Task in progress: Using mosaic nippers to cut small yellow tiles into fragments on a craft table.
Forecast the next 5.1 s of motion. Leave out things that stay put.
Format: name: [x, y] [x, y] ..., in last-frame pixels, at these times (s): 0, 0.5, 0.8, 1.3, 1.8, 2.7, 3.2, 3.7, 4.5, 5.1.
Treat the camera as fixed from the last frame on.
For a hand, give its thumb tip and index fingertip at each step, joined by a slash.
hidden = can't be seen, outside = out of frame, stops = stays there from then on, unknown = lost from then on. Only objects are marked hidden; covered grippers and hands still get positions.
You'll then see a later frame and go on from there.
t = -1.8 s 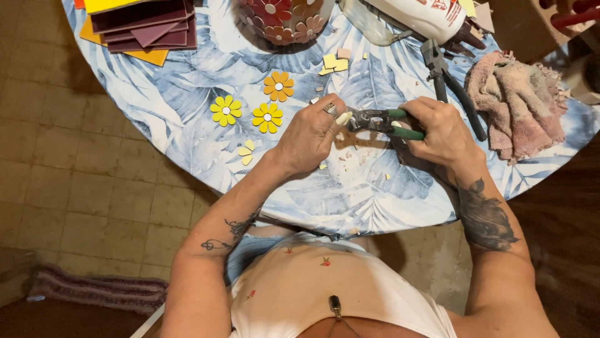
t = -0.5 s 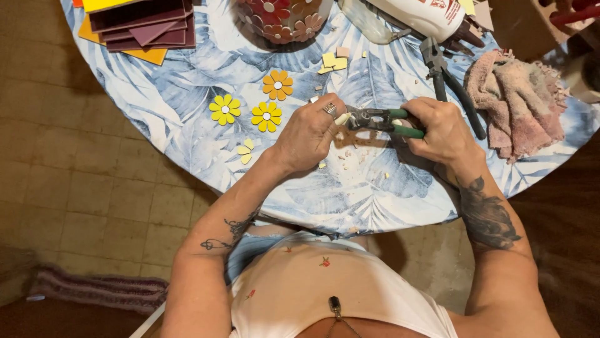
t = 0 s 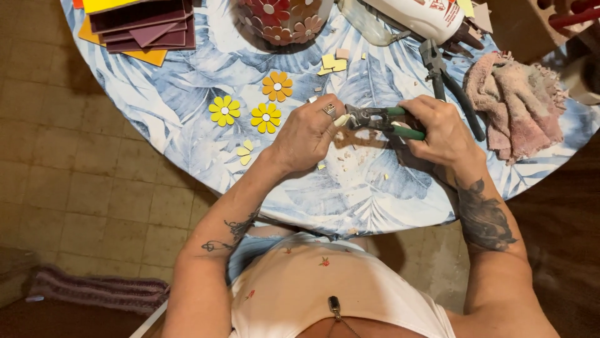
green-handled mosaic nippers: [379, 119] [379, 121] [379, 121] [380, 121] [389, 102] [420, 122] [416, 129] [411, 121] stops
pale yellow tile petal: [345, 118] [346, 121] [345, 120] [345, 122] [346, 110] [355, 115] hidden hidden [244, 157] [243, 155]
left hand: [342, 116]/[340, 128] [344, 118]/[342, 130] [343, 118]/[340, 132] [343, 120]/[342, 131] [339, 113]/[342, 119] [351, 124]/[352, 125] [316, 199]/[299, 197] [254, 174]/[241, 174] [227, 160]/[220, 158] [225, 160]/[220, 161]
right hand: [399, 127]/[400, 108] [400, 127]/[399, 111] [400, 128]/[398, 114] [400, 125]/[401, 119] [408, 113]/[409, 100] [414, 149]/[450, 125] [401, 150]/[431, 132] [273, 172]/[275, 157] [243, 163]/[248, 157] [242, 162]/[249, 157]

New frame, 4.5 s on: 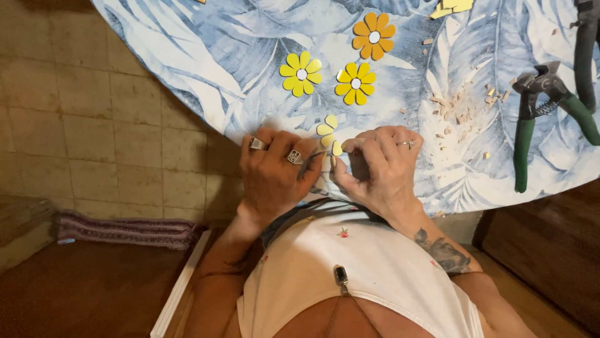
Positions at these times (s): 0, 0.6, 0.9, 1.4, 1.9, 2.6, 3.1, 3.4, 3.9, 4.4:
left hand: [317, 151]/[309, 150] [315, 152]/[308, 154] [319, 147]/[310, 154] [320, 149]/[312, 153] [320, 148]/[312, 153] [320, 147]/[310, 152] [323, 153]/[310, 141] [323, 152]/[313, 138] stops
right hand: [336, 155]/[346, 150] [337, 154]/[346, 148] [336, 154]/[344, 148] [336, 155]/[344, 139] [337, 155]/[342, 140] [338, 156]/[342, 139] [340, 159]/[347, 133] [344, 159]/[343, 139] [349, 159]/[342, 139] [342, 159]/[341, 139]

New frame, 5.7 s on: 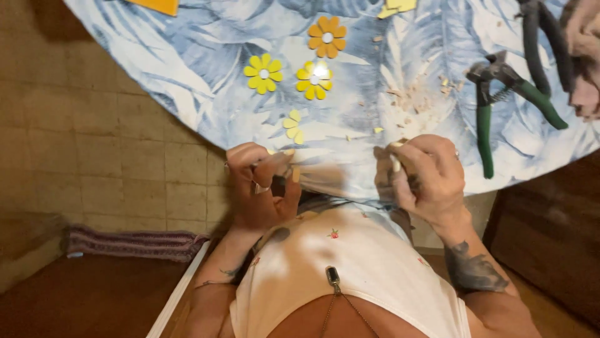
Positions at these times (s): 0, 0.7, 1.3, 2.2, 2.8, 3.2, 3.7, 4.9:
green-handled mosaic nippers: [497, 83] [506, 92] outside [551, 94] [510, 128] [455, 123] [449, 125] [444, 124]
small yellow tile with pinkish back: hidden [437, 5] [438, 84] [439, 178] [419, 143] [423, 119] [424, 117] [431, 125]
left hand: [290, 172]/[287, 160] [403, 61]/[415, 42] outside [427, 175]/[449, 174] [411, 145]/[426, 137] [414, 118]/[415, 107] [419, 116]/[415, 107] [423, 122]/[422, 115]
right hand: [398, 164]/[396, 150] [484, 125]/[500, 136] [590, 135]/outside [517, 127]/[513, 111] [521, 144]/[509, 123] [482, 143]/[481, 118] [475, 140]/[473, 115] [473, 136]/[475, 127]

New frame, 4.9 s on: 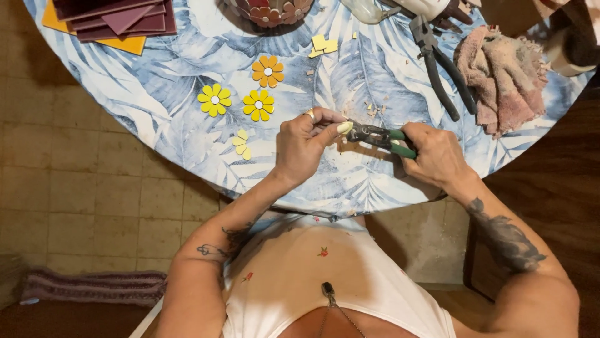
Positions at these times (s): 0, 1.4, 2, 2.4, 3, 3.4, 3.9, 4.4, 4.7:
left hand: [341, 125]/[341, 120] [339, 129]/[341, 125] [339, 133]/[340, 127] [338, 134]/[342, 128] [338, 131]/[342, 125] [338, 132]/[343, 127] [345, 130]/[349, 124] stops

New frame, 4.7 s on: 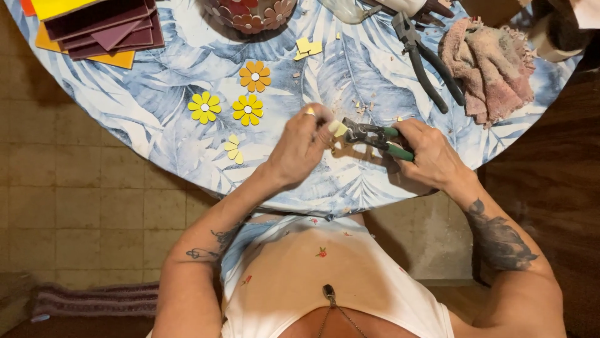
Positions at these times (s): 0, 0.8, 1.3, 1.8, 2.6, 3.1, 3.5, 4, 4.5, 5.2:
left hand: [334, 118]/[335, 124] [334, 121]/[336, 140] [334, 125]/[333, 148] [328, 125]/[334, 141] [339, 127]/[337, 142] [341, 129]/[338, 142] [345, 128]/[342, 139] [337, 128]/[337, 143] [336, 130]/[334, 147] [329, 128]/[333, 145]
right hand: [390, 149]/[390, 132] [389, 146]/[389, 135] [384, 151]/[384, 138] [387, 152]/[388, 145] [391, 148]/[390, 134] [393, 151]/[393, 137] [391, 150]/[390, 138] [389, 151]/[390, 143] [389, 151]/[388, 138] [387, 151]/[385, 141]

